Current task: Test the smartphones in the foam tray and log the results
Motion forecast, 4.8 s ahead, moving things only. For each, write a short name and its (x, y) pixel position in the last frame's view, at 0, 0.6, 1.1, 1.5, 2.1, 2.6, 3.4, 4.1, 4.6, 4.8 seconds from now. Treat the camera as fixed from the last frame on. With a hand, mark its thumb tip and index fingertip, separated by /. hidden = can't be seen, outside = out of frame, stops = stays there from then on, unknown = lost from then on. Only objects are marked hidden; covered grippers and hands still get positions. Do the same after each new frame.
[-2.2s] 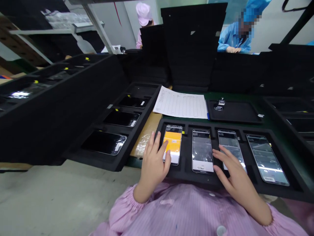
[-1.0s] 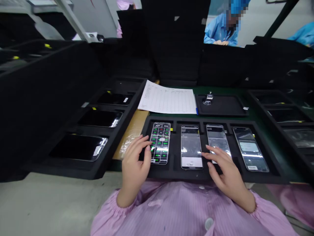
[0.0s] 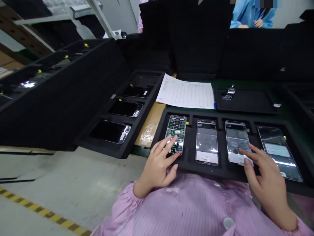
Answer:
left hand: (175, 164)/(181, 154) (197, 148)/(205, 140) (196, 145)/(202, 136) (197, 147)/(204, 138) (202, 150)/(207, 142) (200, 149)/(207, 137) (207, 171)/(219, 162) (205, 164)/(217, 152) stops
right hand: (245, 162)/(240, 152) (246, 160)/(240, 150) (280, 150)/(279, 136) (250, 160)/(242, 148) (264, 163)/(256, 153) (285, 163)/(277, 154) (262, 170)/(253, 161) (257, 161)/(250, 149) (266, 175)/(255, 165) (305, 182)/(292, 172)

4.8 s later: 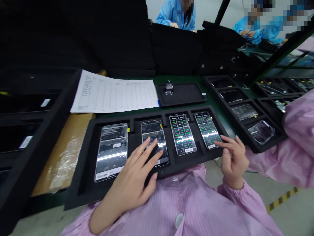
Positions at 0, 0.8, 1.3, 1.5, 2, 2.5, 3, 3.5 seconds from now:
left hand: (153, 172)/(164, 153) (152, 172)/(163, 154) (152, 177)/(162, 158) (152, 178)/(162, 159) (134, 179)/(143, 163) (97, 169)/(90, 147) (103, 157)/(80, 137) (105, 147)/(97, 134)

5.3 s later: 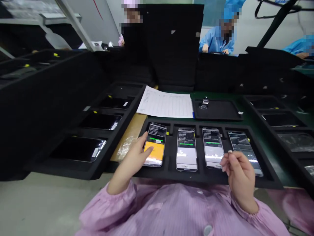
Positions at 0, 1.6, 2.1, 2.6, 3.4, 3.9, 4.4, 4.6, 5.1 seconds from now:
smartphone with white label: (213, 147) (213, 147) (219, 145) (233, 134) (222, 122) (210, 131) (213, 146) stops
smartphone with white label: (244, 151) (244, 151) (244, 151) (244, 151) (244, 151) (244, 151) (251, 147) (258, 147) (278, 135)
small metal USB test plug: (230, 152) (254, 157) (257, 164) (234, 164) (238, 165) (277, 157) (275, 170) (274, 175) (263, 165)
left hand: (154, 145)/(152, 130) (191, 148)/(186, 131) (224, 150)/(215, 136) (239, 144)/(226, 128) (229, 132)/(214, 117) (218, 147)/(217, 128) (256, 150)/(243, 132) (255, 146)/(251, 135) (272, 142)/(260, 121)
right hand: (230, 155)/(227, 157) (255, 159)/(249, 168) (261, 165)/(256, 179) (235, 164)/(228, 171) (246, 166)/(239, 174) (285, 160)/(269, 165) (294, 169)/(282, 178) (282, 181)/(276, 188) (264, 164)/(254, 169)

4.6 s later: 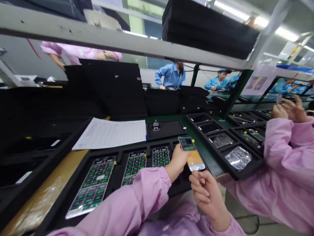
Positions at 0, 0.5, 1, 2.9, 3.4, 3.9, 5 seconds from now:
smartphone with white label: (191, 154) (184, 142) (190, 161) (183, 162) stops
small metal USB test plug: (199, 173) (190, 168) hidden hidden hidden hidden hidden
left hand: (192, 154)/(189, 146) (189, 147)/(181, 134) (193, 160)/(187, 150) (65, 200)/(72, 183) (79, 206)/(89, 187) (104, 205)/(114, 185) (70, 210)/(87, 189)
right hand: (200, 175)/(204, 184) (188, 167)/(188, 174) (208, 170)/(211, 182) unknown

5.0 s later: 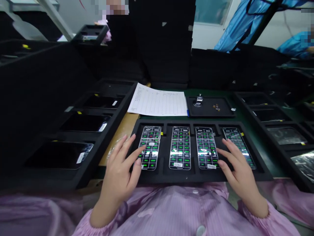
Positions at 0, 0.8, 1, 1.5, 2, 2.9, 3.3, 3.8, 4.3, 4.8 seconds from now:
left hand: (140, 160)/(149, 148) (146, 156)/(152, 150) (140, 158)/(146, 156) (134, 157)/(140, 147) (136, 157)/(142, 147) (180, 146)/(183, 138) (177, 161)/(180, 138) stops
right hand: (218, 162)/(215, 152) (252, 159)/(243, 156) (237, 158)/(229, 153) (212, 159)/(210, 147) (194, 145)/(187, 136) (204, 158)/(202, 144) (194, 179)/(184, 169) (185, 185)/(177, 172) stops

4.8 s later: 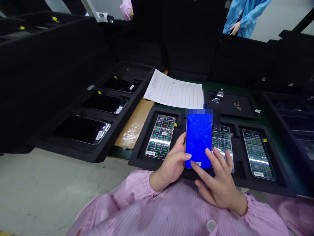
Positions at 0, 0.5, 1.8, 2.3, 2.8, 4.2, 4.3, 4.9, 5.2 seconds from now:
smartphone with white label: (199, 140) (198, 140) (211, 160) (210, 163) (209, 161) (202, 151) (200, 148) stops
clear screen film with yellow tab: (199, 140) (198, 140) hidden (228, 222) (217, 169) (202, 151) (200, 148) stops
left hand: (192, 156)/(195, 132) (192, 156)/(195, 132) (205, 180)/(204, 144) (206, 185)/(204, 149) (207, 158)/(206, 142) (200, 147)/(199, 135) (196, 144)/(197, 134) (193, 144)/(198, 133) (192, 144)/(198, 134)

